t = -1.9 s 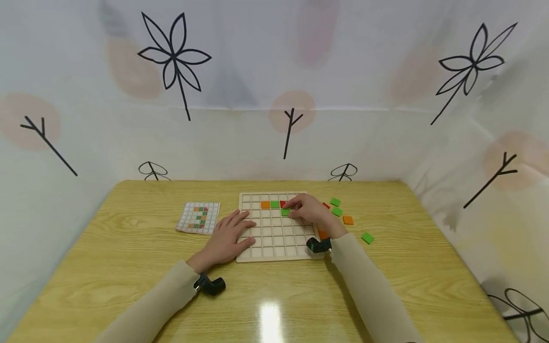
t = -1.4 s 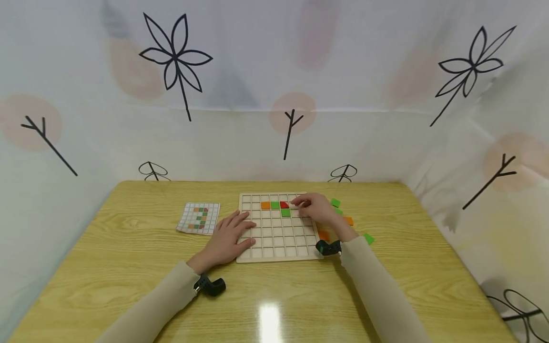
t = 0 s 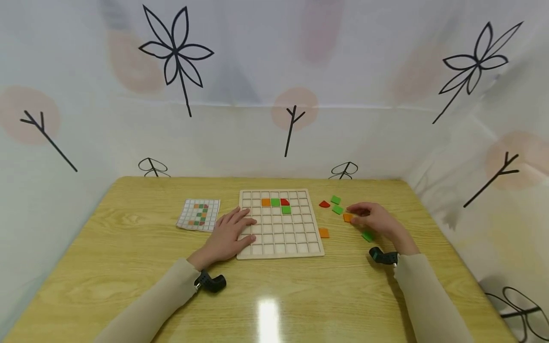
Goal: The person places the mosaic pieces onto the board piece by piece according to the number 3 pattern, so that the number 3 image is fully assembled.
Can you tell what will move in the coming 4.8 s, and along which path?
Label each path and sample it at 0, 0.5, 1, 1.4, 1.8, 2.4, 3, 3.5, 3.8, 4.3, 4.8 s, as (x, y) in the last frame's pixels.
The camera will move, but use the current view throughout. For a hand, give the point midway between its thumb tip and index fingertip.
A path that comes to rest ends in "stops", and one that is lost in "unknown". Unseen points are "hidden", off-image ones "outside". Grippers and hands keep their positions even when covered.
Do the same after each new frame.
orange square mosaic tile: (347, 217) (348, 218) (349, 218) (350, 216) (349, 215) (346, 214) (326, 219) (310, 221) (300, 223) (291, 226) (288, 220)
right hand: (357, 216) (357, 216) (355, 218) (355, 218) (355, 216) (350, 215) (331, 221) (314, 225) (305, 226) (298, 227) (295, 222)

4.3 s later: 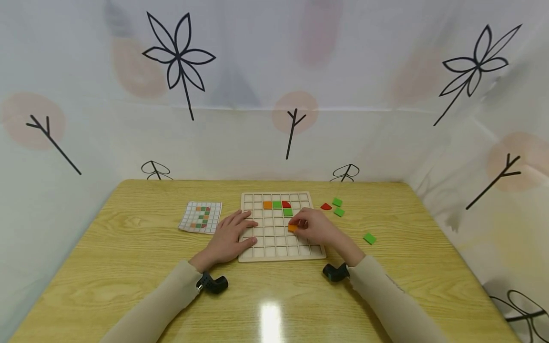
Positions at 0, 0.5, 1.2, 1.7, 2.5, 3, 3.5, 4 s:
right hand: (299, 229) (296, 224) (296, 224) (296, 224) (307, 219) (332, 213) (349, 213) (347, 213)

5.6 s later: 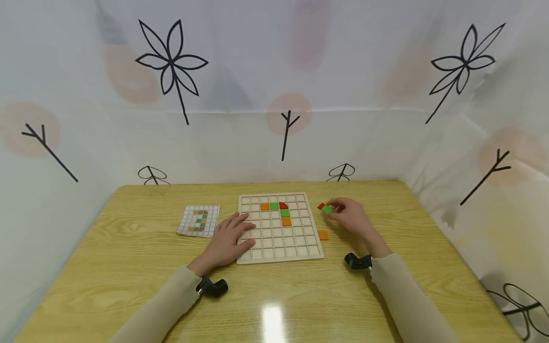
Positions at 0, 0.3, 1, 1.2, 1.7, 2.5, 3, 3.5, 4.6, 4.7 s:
green square mosaic tile: (328, 209) (310, 212) (283, 218) (278, 219) stops
right hand: (334, 211) (319, 214) (290, 221) (286, 222) (285, 223) (283, 224) (284, 223) (284, 223) (309, 214) (316, 214)

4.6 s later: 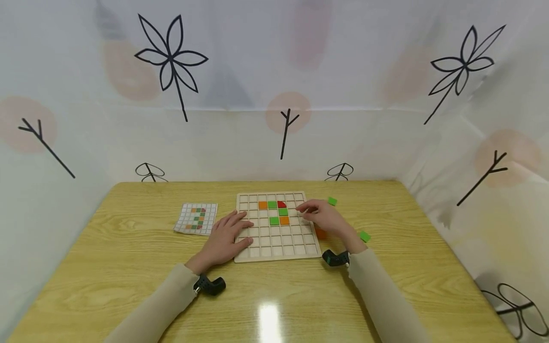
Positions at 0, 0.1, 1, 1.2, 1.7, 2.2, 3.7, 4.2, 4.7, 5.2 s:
green square mosaic tile: (365, 236) (365, 236) (365, 236) (365, 236) (365, 236) (362, 235) (360, 234) (357, 231) (345, 225) (327, 224)
right hand: (308, 213) (314, 214) (368, 229) (369, 230) (369, 235) (368, 234) (366, 236) (364, 234) (351, 227) (333, 227)

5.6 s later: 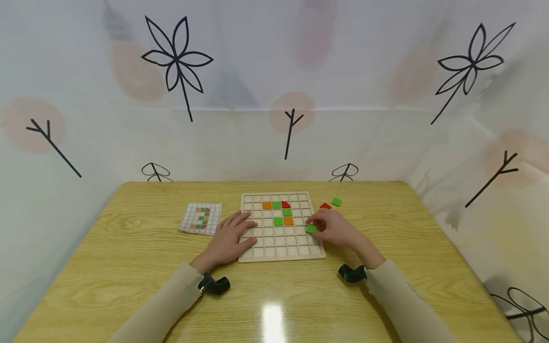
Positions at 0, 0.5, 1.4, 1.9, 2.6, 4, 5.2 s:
green square mosaic tile: (311, 229) (297, 229) (293, 230) stops
right hand: (318, 231) (303, 232) (300, 232) (300, 232) (298, 232) (299, 230) (330, 205)

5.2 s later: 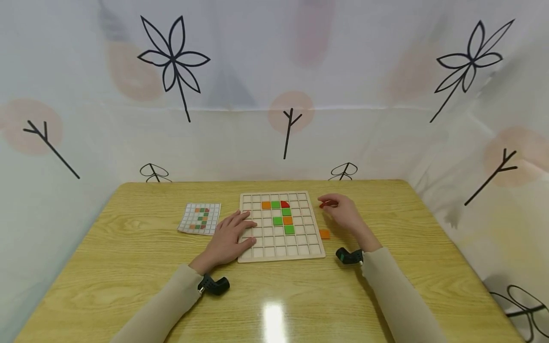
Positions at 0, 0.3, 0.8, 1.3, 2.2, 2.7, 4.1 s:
red quarter-circle mosaic tile: (324, 204) (324, 205) (325, 207) (326, 208) (325, 209) (319, 212) (296, 236)
right hand: (329, 205) (332, 206) (331, 209) (332, 209) (332, 209) (325, 214) (300, 241)

